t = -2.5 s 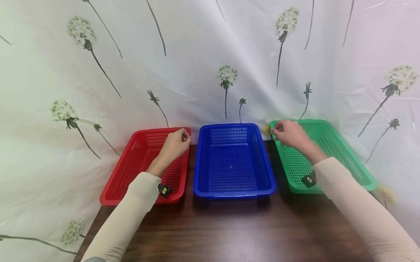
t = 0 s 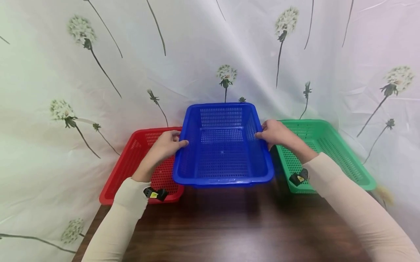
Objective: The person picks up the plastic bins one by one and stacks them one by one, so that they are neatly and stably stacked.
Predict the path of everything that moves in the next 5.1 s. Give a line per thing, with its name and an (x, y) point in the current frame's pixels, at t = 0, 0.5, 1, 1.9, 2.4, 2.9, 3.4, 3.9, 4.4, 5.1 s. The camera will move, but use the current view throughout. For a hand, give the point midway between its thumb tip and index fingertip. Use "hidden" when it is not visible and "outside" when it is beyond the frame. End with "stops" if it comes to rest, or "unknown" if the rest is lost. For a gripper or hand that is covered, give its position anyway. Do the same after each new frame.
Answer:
blue plastic basket: (222, 145) (200, 139) (177, 136) (150, 138) (143, 148) (148, 161) (152, 166) (152, 167) (154, 166) (168, 167)
red plastic basket: (152, 167) (152, 167) (152, 167) (152, 167) (152, 167) (152, 167) (152, 167) (146, 204) (147, 205) (162, 207)
left hand: (175, 137) (154, 131) (131, 127) (100, 132) (97, 143) (103, 158) (109, 165) (108, 165) (110, 166) (126, 167)
right hand: (249, 136) (229, 129) (207, 124) (177, 126) (171, 138) (171, 154) (176, 159) (173, 161) (175, 161) (193, 161)

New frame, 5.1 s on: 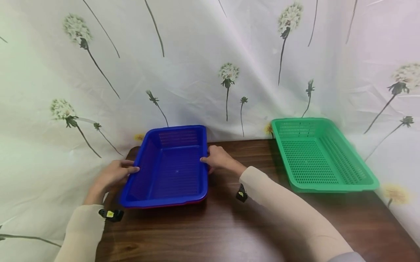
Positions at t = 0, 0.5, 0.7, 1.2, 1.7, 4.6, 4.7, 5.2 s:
blue plastic basket: (170, 166) (191, 165) (199, 165) (217, 167) (228, 166) stops
red plastic basket: (166, 206) (189, 206) (198, 205) (217, 206) (229, 203) hidden hidden hidden
left hand: (128, 166) (149, 164) (156, 163) (174, 163) (185, 161) (280, 168) (278, 167) (273, 158)
right hand: (195, 159) (215, 157) (223, 157) (240, 157) (250, 156) unknown

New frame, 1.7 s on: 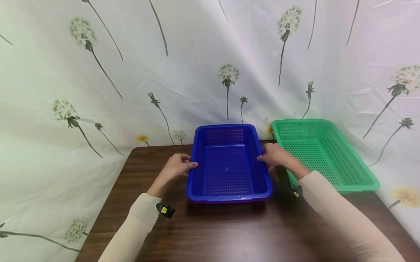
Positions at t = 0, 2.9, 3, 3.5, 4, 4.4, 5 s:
green plastic basket: (319, 156) (316, 157) (315, 157) (314, 150) (308, 141) (292, 135) (259, 132)
left hand: (186, 162) (281, 168) (279, 168) (274, 158) (262, 143) (244, 134) (207, 134)

